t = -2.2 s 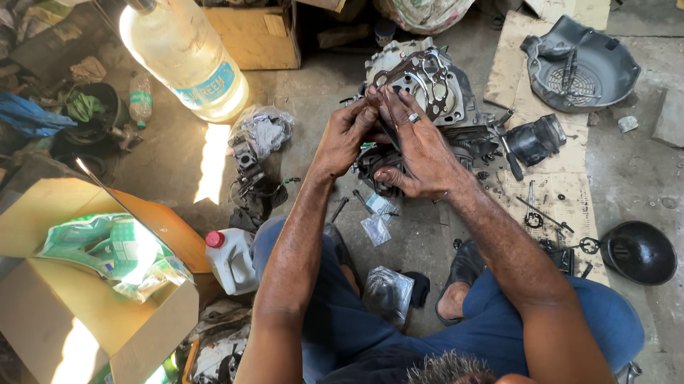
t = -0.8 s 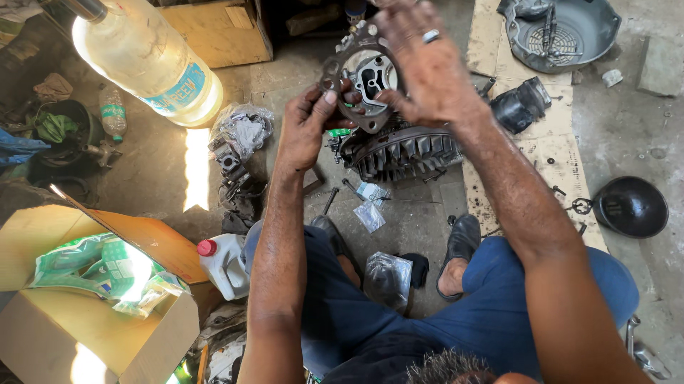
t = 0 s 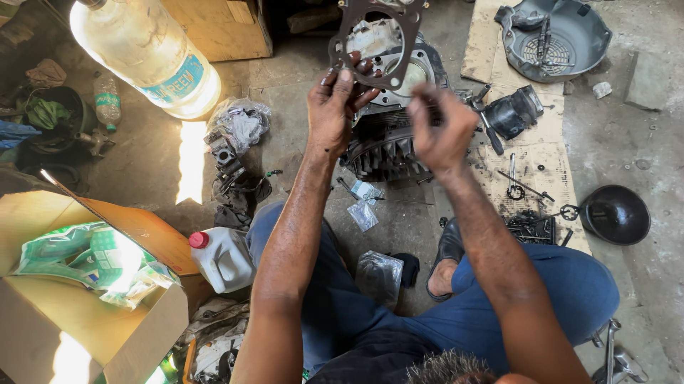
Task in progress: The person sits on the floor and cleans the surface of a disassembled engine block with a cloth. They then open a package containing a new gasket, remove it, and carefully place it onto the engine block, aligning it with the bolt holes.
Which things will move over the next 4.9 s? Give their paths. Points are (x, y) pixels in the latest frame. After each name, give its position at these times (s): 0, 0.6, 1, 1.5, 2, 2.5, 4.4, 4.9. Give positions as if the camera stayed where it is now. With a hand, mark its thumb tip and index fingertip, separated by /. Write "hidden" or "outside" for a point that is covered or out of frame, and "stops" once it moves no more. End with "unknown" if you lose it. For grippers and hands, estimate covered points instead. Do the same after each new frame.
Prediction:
dark head gasket: (376, 37) (414, 70) (394, 91) (390, 82) (392, 97) (392, 99) hidden hidden
black cloth: (407, 268) (407, 268) (407, 268) (407, 268) (407, 268) (407, 268) (405, 265) (409, 253)
left hand: (347, 72)/(356, 59) (374, 79)/(375, 58) (357, 84)/(358, 88) (344, 82)/(347, 85) (347, 100)/(342, 97) (352, 97)/(344, 97) unknown
right hand: (417, 99)/(416, 90) (448, 58)/(445, 39) (408, 68)/(402, 53) (432, 68)/(433, 60) (431, 87)/(428, 78) (429, 87)/(426, 73) (413, 268)/(415, 257) (412, 233)/(415, 229)

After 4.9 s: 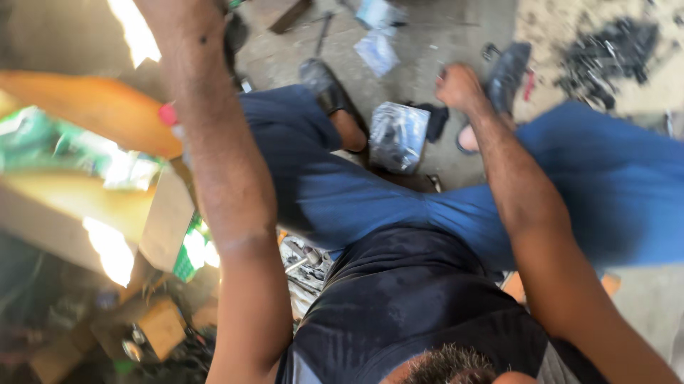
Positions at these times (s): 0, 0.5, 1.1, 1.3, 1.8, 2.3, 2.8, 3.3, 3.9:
dirty grey rag: (170, 123) (170, 123) (170, 123) (125, 67) outside (119, 63) hidden (604, 287) hidden
black cloth: (434, 119) (429, 106) (437, 114) (441, 98) (411, 70) (479, 151) stops
right hand: (440, 92)/(444, 87) (437, 90)/(445, 86) (444, 97)/(453, 84) (465, 82)/(473, 78) (441, 63)/(454, 37) (342, 35)/outside outside (455, 15)/outside (400, 81)/(412, 61)

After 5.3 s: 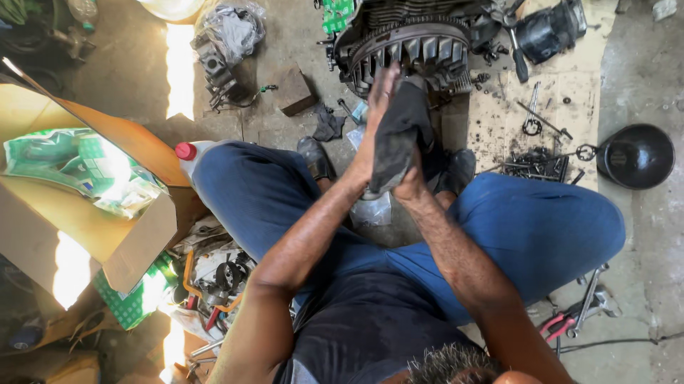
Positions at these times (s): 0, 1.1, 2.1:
dirty grey rag: (400, 133) (378, 121) (462, 109)
left hand: (412, 121)/(399, 79) (376, 120)/(375, 106) (325, 85)/(406, 95)
right hand: (385, 144)/(385, 124) (346, 171)/(358, 135) (485, 88)/(465, 87)

